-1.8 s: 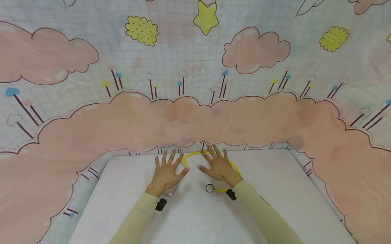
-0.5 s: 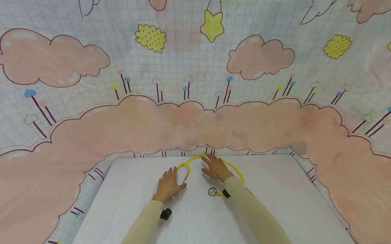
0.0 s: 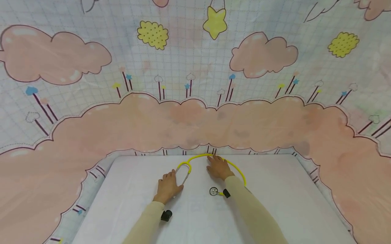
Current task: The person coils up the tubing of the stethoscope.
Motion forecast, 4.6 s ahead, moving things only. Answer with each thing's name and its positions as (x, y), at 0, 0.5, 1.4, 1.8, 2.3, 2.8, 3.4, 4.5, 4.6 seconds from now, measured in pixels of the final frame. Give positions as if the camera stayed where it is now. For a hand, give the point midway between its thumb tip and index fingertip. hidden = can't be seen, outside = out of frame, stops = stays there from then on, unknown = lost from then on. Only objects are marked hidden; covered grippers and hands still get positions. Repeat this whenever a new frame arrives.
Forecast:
yellow stethoscope: (200, 155) (200, 155) (201, 158) (200, 156) (202, 153) (201, 152) (203, 147) (206, 142) (207, 143)
left hand: (174, 177) (174, 178) (174, 177) (175, 176) (176, 176) (174, 172) (179, 167) (183, 161) (183, 161)
right hand: (203, 162) (207, 160) (211, 163) (208, 159) (210, 151) (214, 154) (215, 150) (224, 153) (223, 155)

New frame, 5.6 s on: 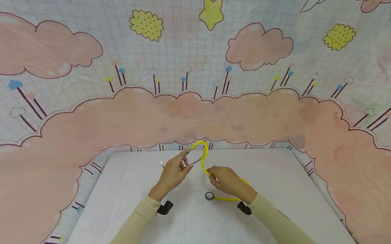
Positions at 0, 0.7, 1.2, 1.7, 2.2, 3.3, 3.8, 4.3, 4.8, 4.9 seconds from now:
yellow stethoscope: (204, 156) (207, 160) (206, 166) (211, 175) (212, 176) (213, 165) (207, 158) (197, 151) (193, 151) (193, 151)
left hand: (188, 158) (192, 162) (193, 165) (198, 171) (199, 172) (200, 167) (196, 161) (184, 153) (181, 150) (181, 150)
right hand: (204, 175) (202, 171) (201, 168) (201, 163) (202, 159) (204, 160) (203, 163) (208, 167) (211, 172) (213, 171)

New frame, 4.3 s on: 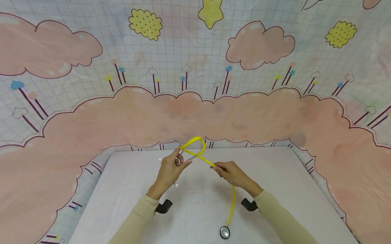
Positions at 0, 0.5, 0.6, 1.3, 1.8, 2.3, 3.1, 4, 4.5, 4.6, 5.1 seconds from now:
yellow stethoscope: (197, 152) (193, 152) (193, 152) (199, 158) (206, 166) (211, 172) (213, 174) (205, 158) (196, 148) (195, 148) (189, 148)
left hand: (184, 154) (181, 151) (181, 151) (188, 158) (196, 167) (202, 175) (204, 179) (195, 163) (185, 153) (184, 152) (180, 149)
right hand: (208, 169) (211, 173) (213, 173) (216, 172) (213, 164) (210, 160) (206, 161) (205, 157) (205, 161) (204, 163) (204, 171)

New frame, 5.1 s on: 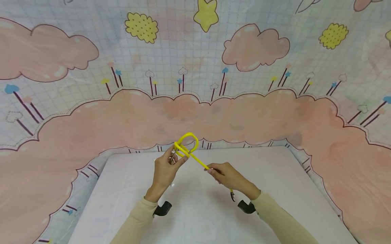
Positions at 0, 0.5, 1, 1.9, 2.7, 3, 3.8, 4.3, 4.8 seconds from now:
yellow stethoscope: (187, 149) (187, 150) (189, 153) (202, 174) (210, 184) (208, 181) (203, 168) (201, 166) (197, 163)
left hand: (178, 151) (177, 151) (180, 156) (194, 175) (201, 188) (200, 183) (195, 168) (193, 166) (189, 164)
right hand: (202, 173) (202, 176) (205, 173) (204, 173) (206, 169) (205, 166) (201, 172) (200, 175) (200, 184)

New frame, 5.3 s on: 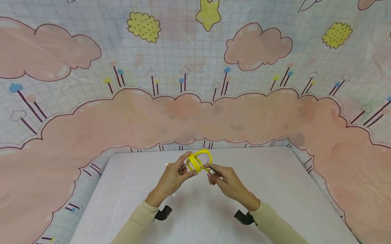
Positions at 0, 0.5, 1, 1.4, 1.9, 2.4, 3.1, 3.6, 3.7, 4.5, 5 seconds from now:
yellow stethoscope: (199, 162) (200, 162) (201, 163) (202, 165) (203, 163) (204, 163) (205, 164) (206, 165) stops
left hand: (191, 163) (193, 163) (194, 165) (195, 166) (196, 166) (196, 167) (197, 167) (198, 168) stops
right hand: (202, 171) (207, 164) (207, 164) (205, 167) (204, 165) (204, 164) (204, 159) (205, 162) stops

